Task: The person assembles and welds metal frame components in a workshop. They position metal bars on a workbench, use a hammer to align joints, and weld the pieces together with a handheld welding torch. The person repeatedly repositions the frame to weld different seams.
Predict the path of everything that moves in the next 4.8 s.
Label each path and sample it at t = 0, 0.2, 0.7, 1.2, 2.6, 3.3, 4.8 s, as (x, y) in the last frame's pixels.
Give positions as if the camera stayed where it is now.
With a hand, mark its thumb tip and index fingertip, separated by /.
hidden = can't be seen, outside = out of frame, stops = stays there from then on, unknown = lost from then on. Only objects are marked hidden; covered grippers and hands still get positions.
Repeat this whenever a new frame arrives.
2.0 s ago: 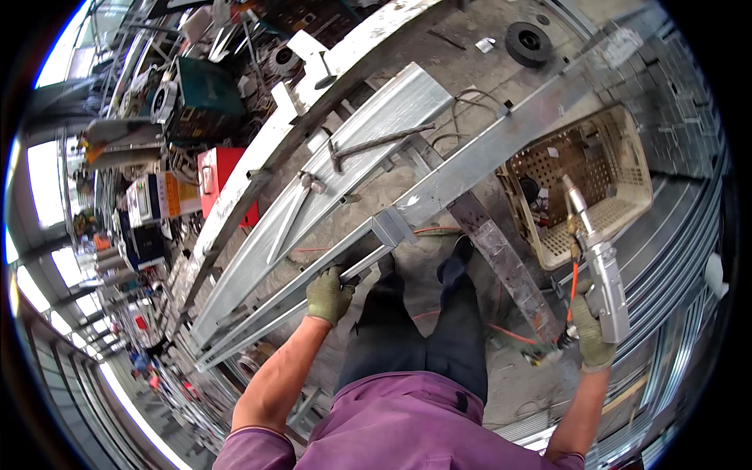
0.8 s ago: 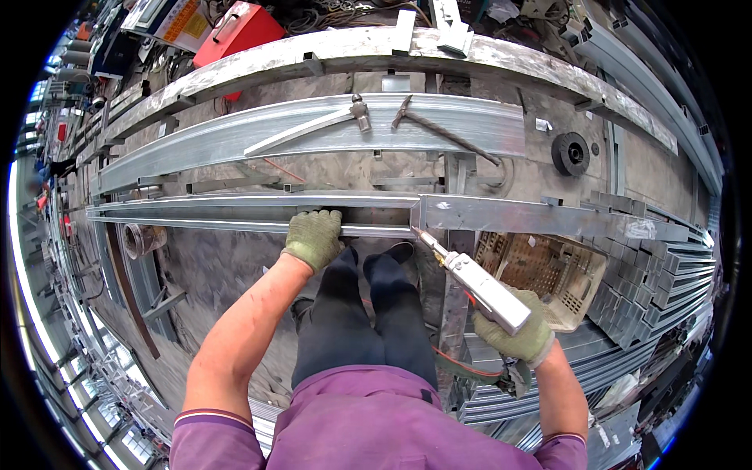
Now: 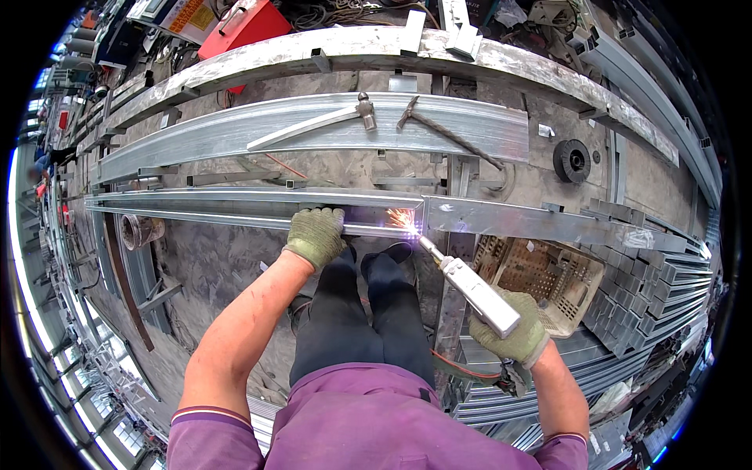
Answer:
handheld welding torch: (474, 290) (474, 290) (474, 291) (475, 292) (477, 298) (484, 304) (473, 298)
right hand: (475, 322)/(477, 304) (476, 322)/(479, 307) (476, 321)/(482, 309) (476, 323)/(483, 309) (484, 326)/(486, 311) (480, 336)/(481, 319) (478, 325)/(477, 312)

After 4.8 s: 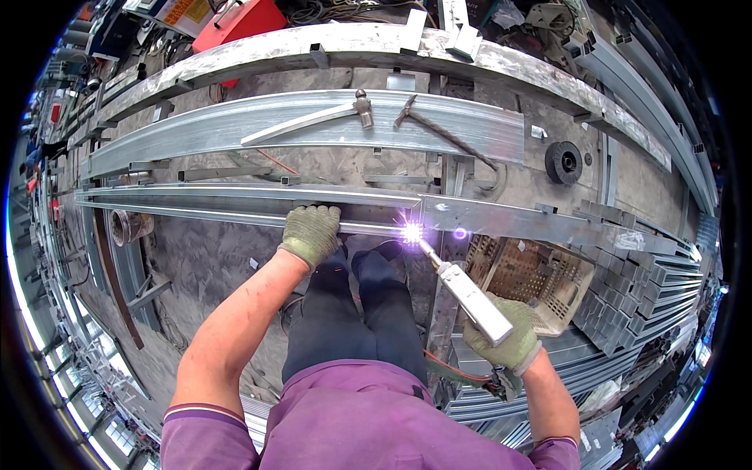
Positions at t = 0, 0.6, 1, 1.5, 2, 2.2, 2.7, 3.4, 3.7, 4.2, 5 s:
handheld welding torch: (469, 297) (471, 300) (472, 297) (478, 303) (450, 316) (422, 284) (359, 266) (273, 236) (223, 207) (130, 189) (103, 188)
left hand: (338, 237)/(329, 218) (335, 237)/(330, 216) (337, 237)/(330, 219) (342, 236)/(329, 220) (350, 233)/(341, 209) (356, 223)/(345, 204) (262, 211)/(259, 206) (282, 341)/(283, 344) (252, 327)/(258, 330) (178, 308)/(184, 309) (125, 219)/(132, 215)
right hand: (473, 323)/(473, 310) (468, 331)/(476, 315) (469, 331)/(476, 316) (465, 333)/(471, 317) (427, 345)/(443, 324) (402, 317)/(417, 303) (328, 233)/(343, 211) (254, 254)/(262, 231) (229, 244)/(238, 225) (135, 212)/(136, 201) (96, 208)/(100, 183)

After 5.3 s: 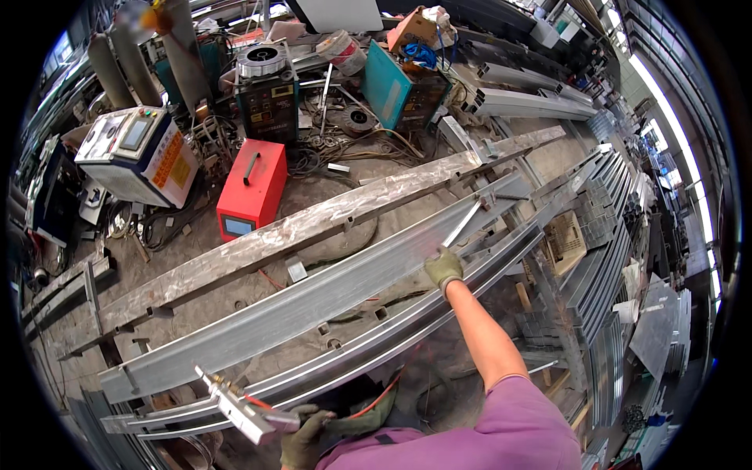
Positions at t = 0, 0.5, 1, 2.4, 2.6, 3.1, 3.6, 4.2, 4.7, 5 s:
handheld welding torch: (239, 412) (256, 418) (230, 428) (126, 386) (128, 369) (183, 371) (191, 372) (198, 361) stops
ball-peen hammer with silver handle: (466, 220) (472, 222) (452, 220) (178, 359) stops
short galvanized metal piece: (129, 378) (129, 378) (129, 378) (129, 378) (129, 378) (129, 373) (131, 379) (138, 427) (145, 423) (147, 421)
left hand: (320, 422)/(329, 414) (320, 426)/(318, 416) (302, 417)/(303, 413) (174, 400)/(182, 399) (187, 397)/(192, 390) (147, 381)/(129, 363) (139, 383)/(131, 378) (147, 427)/(146, 427) (156, 424)/(155, 424) (160, 424)/(154, 424)
right hand: (427, 261)/(438, 249) (443, 247)/(446, 243) (467, 205)/(464, 206) (169, 386)/(174, 368) (160, 388)/(165, 371) (218, 389)/(218, 371) (224, 389)/(226, 373) (230, 376)/(233, 364) stops

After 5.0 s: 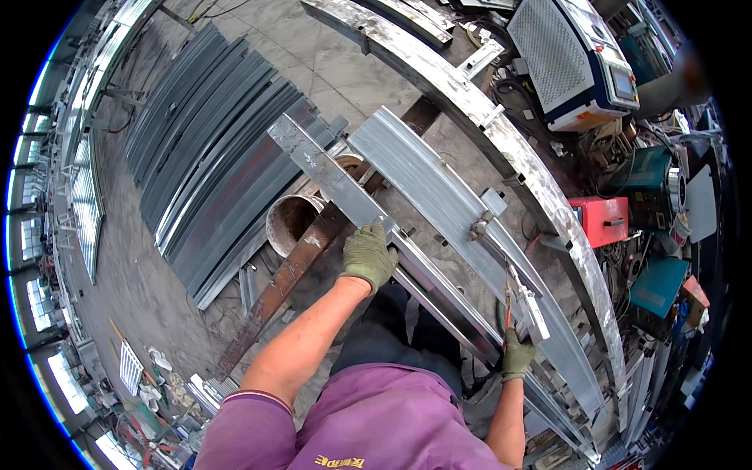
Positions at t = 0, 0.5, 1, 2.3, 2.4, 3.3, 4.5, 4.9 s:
handheld welding torch: (530, 310) (528, 309) (563, 305) stops
ball-peen hammer with silver handle: (498, 250) (498, 250) (498, 250) (496, 247) (493, 241) (427, 254) (443, 298) (448, 297)
left hand: (393, 249)/(377, 233) (382, 244)/(371, 229) (375, 239)/(365, 228) (385, 244)/(371, 234) (386, 245)/(371, 234) (393, 245)/(371, 225) (402, 254)/(372, 232) (397, 252)/(377, 231)
right hand: (509, 330)/(521, 323) (507, 326)/(517, 319) (533, 317)/(538, 317) (509, 277)/(517, 273) (504, 275)/(512, 274) (454, 285)/(465, 288) (464, 332)/(464, 349) (466, 330)/(464, 350)

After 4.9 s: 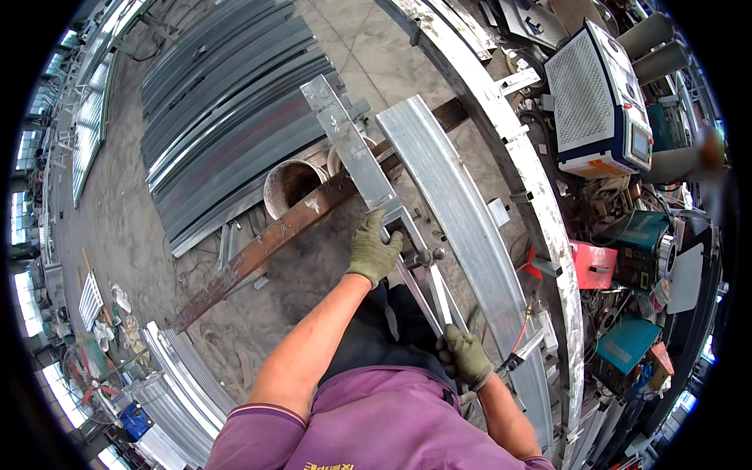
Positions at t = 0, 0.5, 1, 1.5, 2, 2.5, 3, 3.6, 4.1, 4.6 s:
handheld welding torch: (542, 333) (542, 333) (542, 333) (542, 333) (542, 333) (542, 333) (542, 333) (543, 331) (543, 325) (477, 320)
ball-peen hammer with silver handle: (438, 289) (439, 291) (433, 290) (435, 288) (431, 293) (441, 288) (467, 226) (472, 234) stops
left hand: (397, 234)/(382, 210) (397, 234)/(384, 212) (398, 234)/(389, 209) (399, 231)/(390, 208) (398, 232)/(388, 208) (398, 233)/(389, 207) (395, 233)/(388, 207) (379, 228)/(370, 204) (384, 228)/(376, 203) (402, 232)/(393, 207)
right hand: (448, 327)/(441, 348) (448, 329)/(442, 348) (454, 327)/(466, 333) (455, 324)/(469, 328) (442, 334)/(438, 351) (450, 327)/(444, 343) (477, 258)/(489, 250) (533, 343)/(537, 348) (532, 330)/(524, 329) (462, 339)/(466, 329)

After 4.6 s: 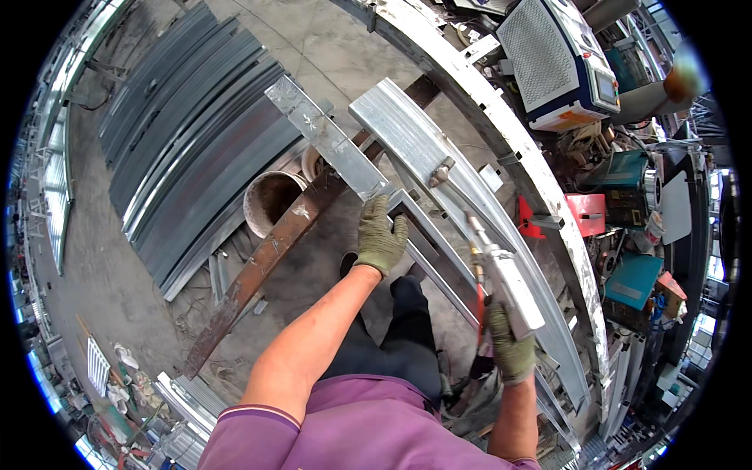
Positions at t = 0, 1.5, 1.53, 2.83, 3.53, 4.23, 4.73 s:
handheld welding torch: (509, 286) (427, 252) (427, 252) (422, 253) (424, 257) stops
right hand: (492, 310)/(493, 300) (418, 280)/(427, 272) (417, 280)/(426, 272) (412, 284)/(424, 264) (410, 288)/(424, 264) (412, 290)/(424, 271) (411, 291)/(422, 274)

